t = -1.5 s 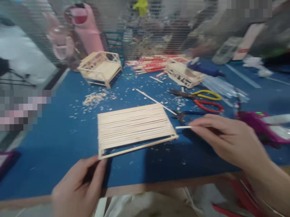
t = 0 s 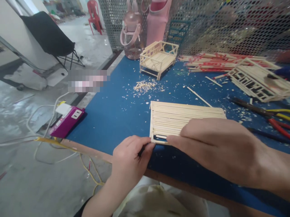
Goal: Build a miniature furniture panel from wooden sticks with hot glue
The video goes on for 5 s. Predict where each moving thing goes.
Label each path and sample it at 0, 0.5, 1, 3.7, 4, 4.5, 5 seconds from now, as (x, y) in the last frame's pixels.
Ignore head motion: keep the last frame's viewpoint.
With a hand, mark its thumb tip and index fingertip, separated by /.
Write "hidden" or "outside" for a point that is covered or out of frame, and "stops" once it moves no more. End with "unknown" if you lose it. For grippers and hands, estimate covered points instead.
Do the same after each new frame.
short wooden stick: (162, 137) (160, 131) (164, 131) hidden hidden hidden hidden
long wooden stick: (200, 98) (200, 98) (200, 98) (200, 98) (200, 98) (197, 97) (203, 152)
right hand: (176, 140)/(183, 154) (170, 127)/(166, 133) (172, 126)/(167, 134) (209, 100)/(211, 101) (213, 104)/(211, 105) (216, 110)/(215, 104) (272, 198)/(241, 188)

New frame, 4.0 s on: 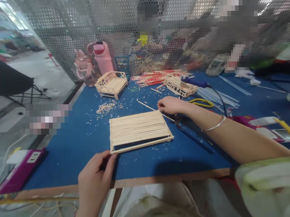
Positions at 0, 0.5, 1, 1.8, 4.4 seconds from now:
long wooden stick: (155, 110) (150, 108) (154, 153) (151, 161) (143, 141)
left hand: (115, 155)/(113, 152) (100, 159)/(98, 150) (105, 185)/(102, 159) (114, 177)/(118, 175) unknown
right hand: (159, 110)/(160, 111) (160, 115)/(160, 110) (183, 166)/(176, 167) (185, 162)/(177, 160) (176, 131)/(178, 126)

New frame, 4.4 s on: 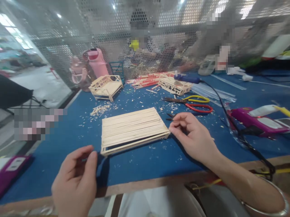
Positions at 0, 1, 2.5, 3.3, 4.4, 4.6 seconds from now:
long wooden stick: (137, 142) (195, 145) (126, 171) (125, 172) (138, 162) (142, 145)
blue-handled cutting pliers: (172, 118) (172, 118) (185, 130) (191, 138) (180, 120) (180, 120)
right hand: (171, 127)/(173, 122) (190, 122)/(188, 107) (206, 162)/(174, 124) (215, 176)/(188, 155) (178, 150)/(174, 157) (169, 132)/(169, 136)

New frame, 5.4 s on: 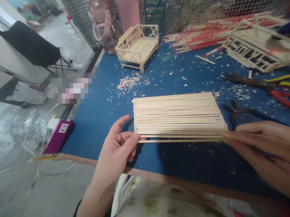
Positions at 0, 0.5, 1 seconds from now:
long wooden stick: (180, 136) (177, 132) (165, 131)
left hand: (140, 131)/(128, 116) (145, 129)/(127, 112) (140, 128)/(124, 112)
right hand: (227, 139)/(221, 139) (240, 131)/(236, 136) (257, 136)/(247, 135)

